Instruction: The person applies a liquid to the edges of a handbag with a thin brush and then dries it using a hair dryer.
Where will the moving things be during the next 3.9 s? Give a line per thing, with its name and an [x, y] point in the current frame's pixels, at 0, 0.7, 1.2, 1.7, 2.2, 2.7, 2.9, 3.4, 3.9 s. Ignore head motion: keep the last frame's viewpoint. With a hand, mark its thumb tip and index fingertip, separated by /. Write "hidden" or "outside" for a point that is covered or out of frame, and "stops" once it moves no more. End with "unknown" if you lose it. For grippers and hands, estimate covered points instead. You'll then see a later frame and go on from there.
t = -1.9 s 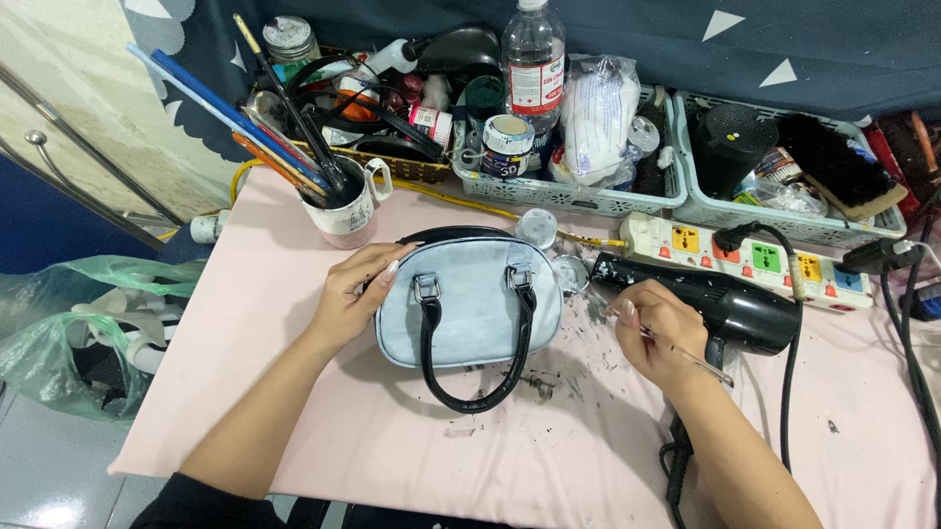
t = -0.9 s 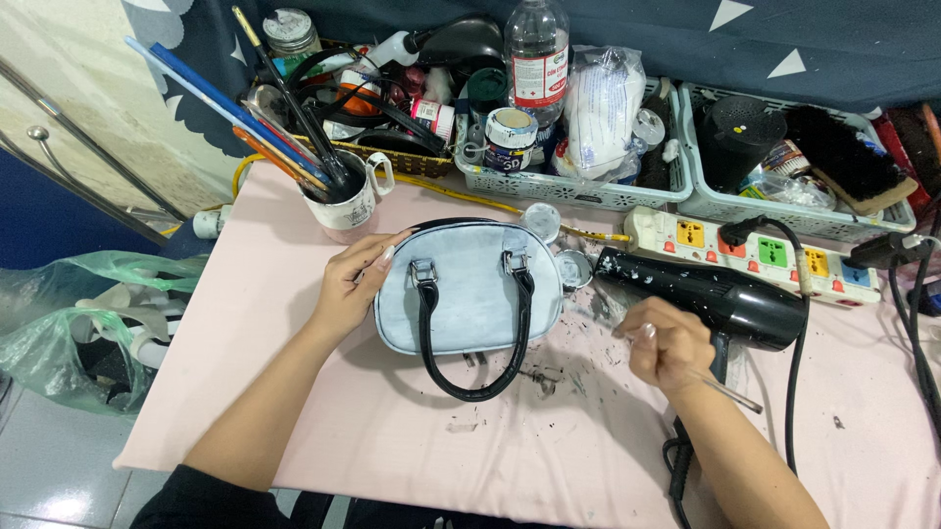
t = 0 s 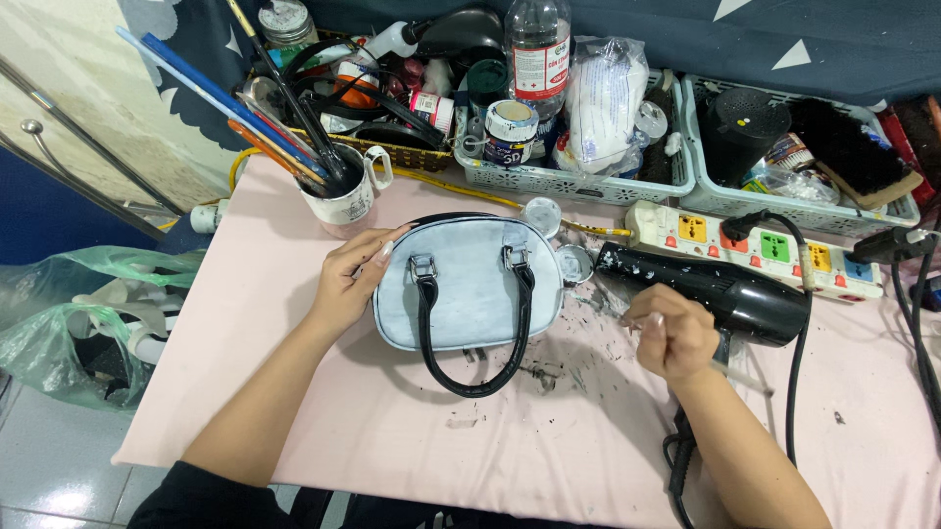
thin paintbrush: [647, 332] [643, 342] [688, 321] [649, 323] [637, 312] [633, 309] [682, 304] [639, 339] [627, 319]
right hand: [652, 308]/[660, 323] [625, 311]/[635, 334] [667, 283]/[664, 299] [613, 295]/[631, 305] [608, 285]/[622, 294] [606, 285]/[625, 295] [646, 268]/[656, 283] [603, 298]/[627, 314] [598, 287]/[616, 298]

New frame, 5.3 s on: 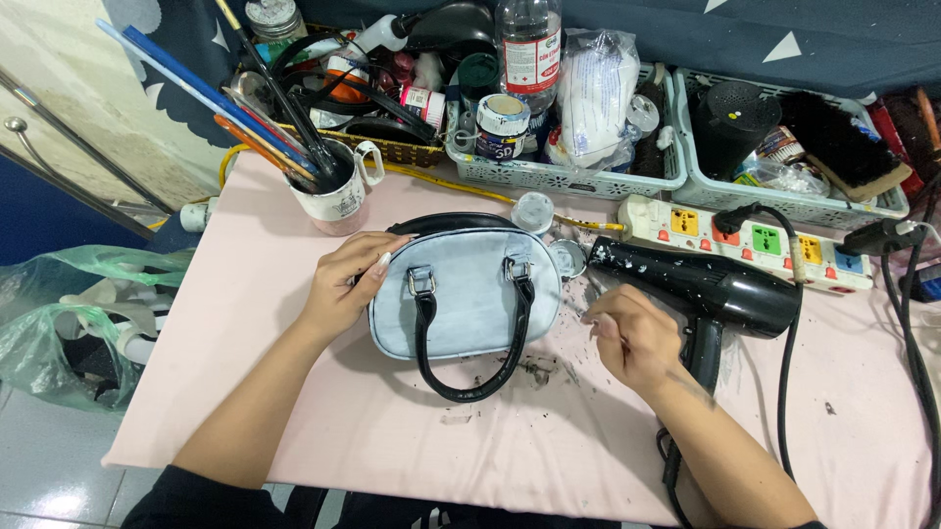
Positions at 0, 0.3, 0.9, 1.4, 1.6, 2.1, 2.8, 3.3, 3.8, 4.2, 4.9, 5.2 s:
thin paintbrush: [632, 341] [590, 365] [629, 331] [608, 379] [630, 339] [618, 349] [649, 332] [636, 362] [634, 359] [628, 347] [626, 334] [596, 354]
right hand: [603, 309]/[613, 322] [584, 348]/[610, 368] [597, 296]/[622, 312] [588, 344]/[608, 362] [604, 314]/[621, 337] [597, 310]/[617, 332] [632, 299]/[639, 312] [618, 325]/[633, 348] [623, 318]/[630, 336] [621, 315]/[620, 344] [612, 326]/[608, 311] [643, 335]/[642, 309]

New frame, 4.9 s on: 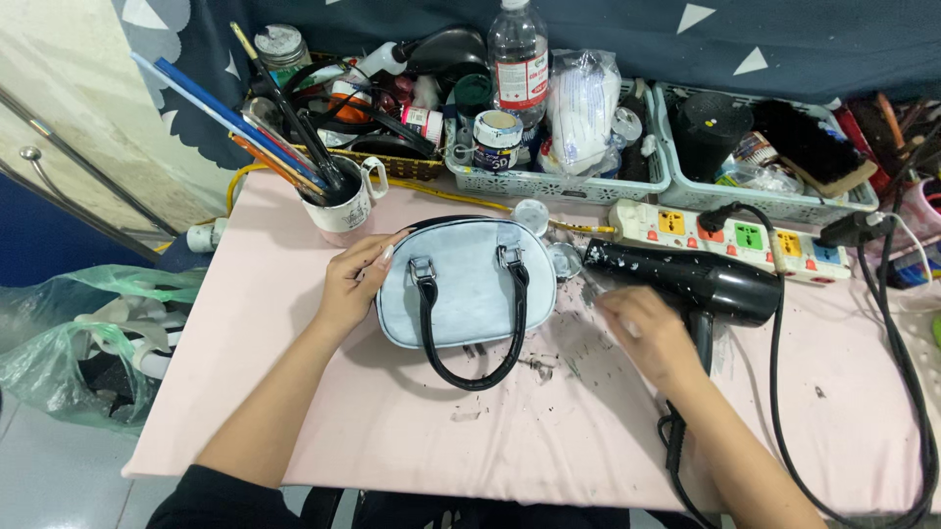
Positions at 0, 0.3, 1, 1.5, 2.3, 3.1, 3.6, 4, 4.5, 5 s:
thin paintbrush: [622, 320] [599, 342] stops
black hair dryer: [706, 285] [706, 285] [753, 264] [737, 283] [732, 300] [719, 274] [725, 276] [713, 303] [725, 322] [726, 321]
right hand: [609, 317]/[604, 302] [639, 325]/[636, 301] [713, 341]/[737, 325] [717, 345]/[742, 322] [703, 328]/[740, 296] [701, 321]/[734, 291] [703, 320]/[740, 297] [708, 353]/[733, 323] [695, 349]/[743, 306] [706, 354]/[745, 325]

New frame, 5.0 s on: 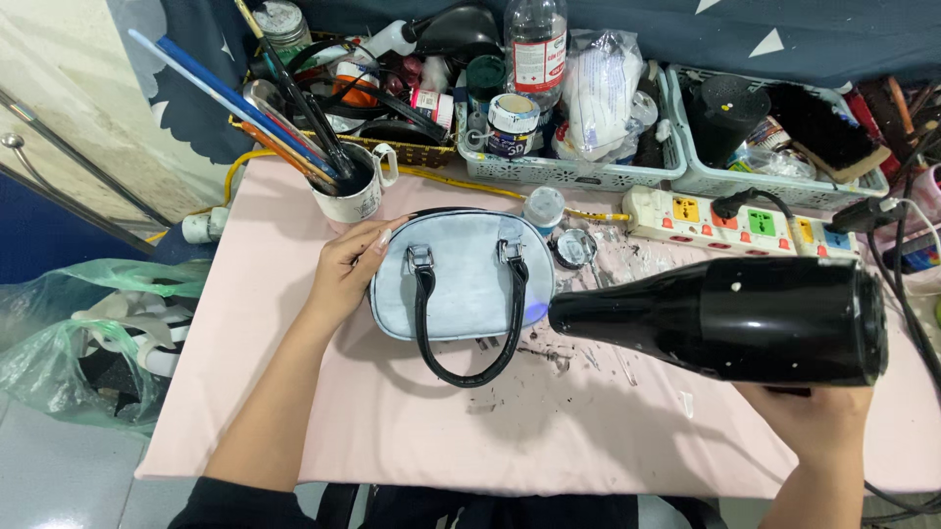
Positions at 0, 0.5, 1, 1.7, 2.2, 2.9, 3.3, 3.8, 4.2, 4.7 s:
light blue handbag with black handles: [460, 276] [460, 279] [462, 283] [464, 280] [468, 283] [462, 280] [459, 277] [462, 278] [461, 272] [482, 279]
thin paintbrush: [616, 348] [616, 348] [616, 348] [616, 348] [616, 348] [611, 323] [600, 319] [620, 315] [637, 288] [670, 241]
black hair dryer: [750, 320] [753, 281] [741, 308] [760, 284] [743, 294] [747, 284] stops
right hand: [728, 355]/[771, 325] [735, 328]/[769, 300] [729, 348]/[763, 318] [742, 320]/[773, 294] [726, 346]/[731, 346] [610, 332]/[617, 298] [590, 318]/[608, 290] [606, 333]/[627, 295] [644, 293]/[629, 278] [673, 233]/[655, 225]

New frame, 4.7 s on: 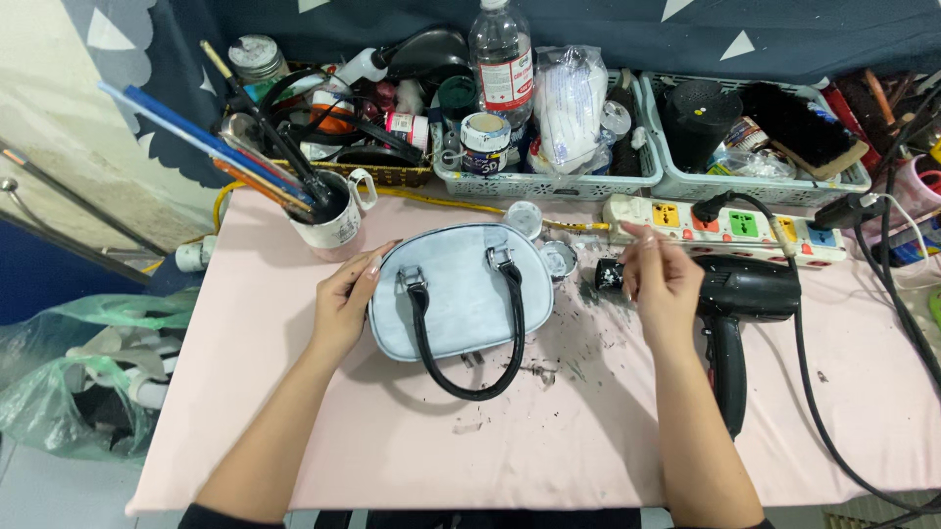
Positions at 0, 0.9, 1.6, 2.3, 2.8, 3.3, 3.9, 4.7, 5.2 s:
light blue handbag with black handles: [460, 294] [456, 299] [457, 299] [458, 301] [458, 300] [460, 307] [464, 313] stops
thin paintbrush: [638, 245] [663, 256] [618, 264] [640, 272] [632, 274] [685, 275] [621, 273] [625, 282] [640, 292]
left hand: [377, 267]/[391, 249] [373, 274]/[386, 253] [372, 277]/[386, 256] [372, 276]/[385, 256] [372, 277]/[385, 257] [380, 282]/[395, 262] [388, 291]/[405, 270] stops
right hand: [642, 237]/[625, 230] [639, 248]/[641, 253] [602, 265]/[611, 266] [604, 267]/[610, 267] [608, 269]/[613, 266] [666, 266]/[670, 267] [623, 280]/[631, 277] [615, 287]/[626, 283] [624, 286]/[635, 290]

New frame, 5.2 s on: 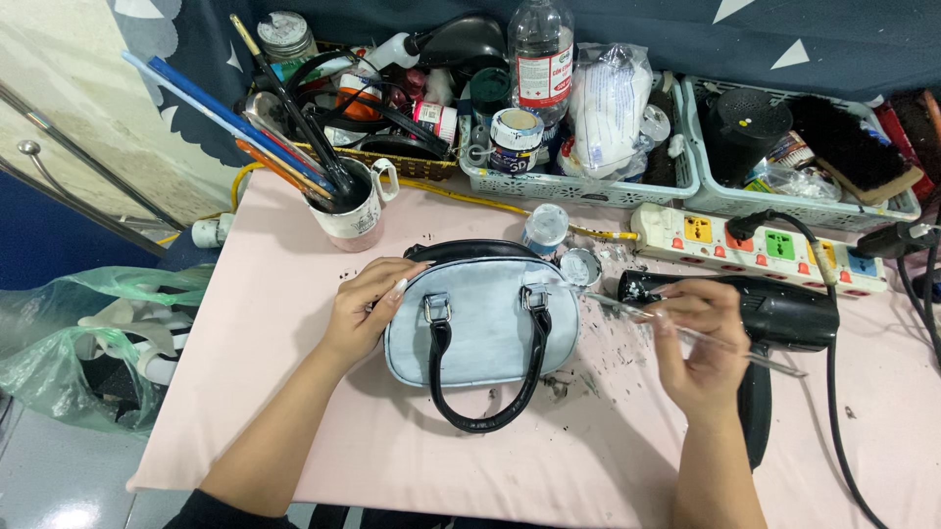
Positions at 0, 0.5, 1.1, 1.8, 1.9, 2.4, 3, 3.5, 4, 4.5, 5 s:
light blue handbag with black handles: [481, 322] [479, 320] [481, 319] [479, 319] [480, 320] [480, 319] [478, 319] [479, 316] [479, 316] [479, 317] [470, 295]
thin paintbrush: [684, 329] [673, 352] [671, 353] [656, 373] [647, 366] [662, 364] [655, 367] [659, 368] [630, 377] [669, 383] [692, 342]
left hand: [401, 291]/[419, 268] [401, 290]/[419, 267] [400, 287]/[418, 265] [400, 287]/[418, 265] [400, 287]/[418, 265] [400, 285]/[418, 263] [401, 284]/[419, 263] [398, 284]/[415, 262] [397, 281]/[414, 259] [397, 283]/[414, 260] [385, 259]/[406, 242]
right hand: [657, 310]/[670, 316] [645, 319]/[661, 331] [645, 316]/[655, 333] [624, 333]/[638, 347] [622, 335]/[636, 348] [638, 327]/[649, 342] [630, 334]/[636, 345] [636, 337]/[648, 355] [601, 354]/[619, 359] [638, 339]/[655, 354] [669, 308]/[687, 323]

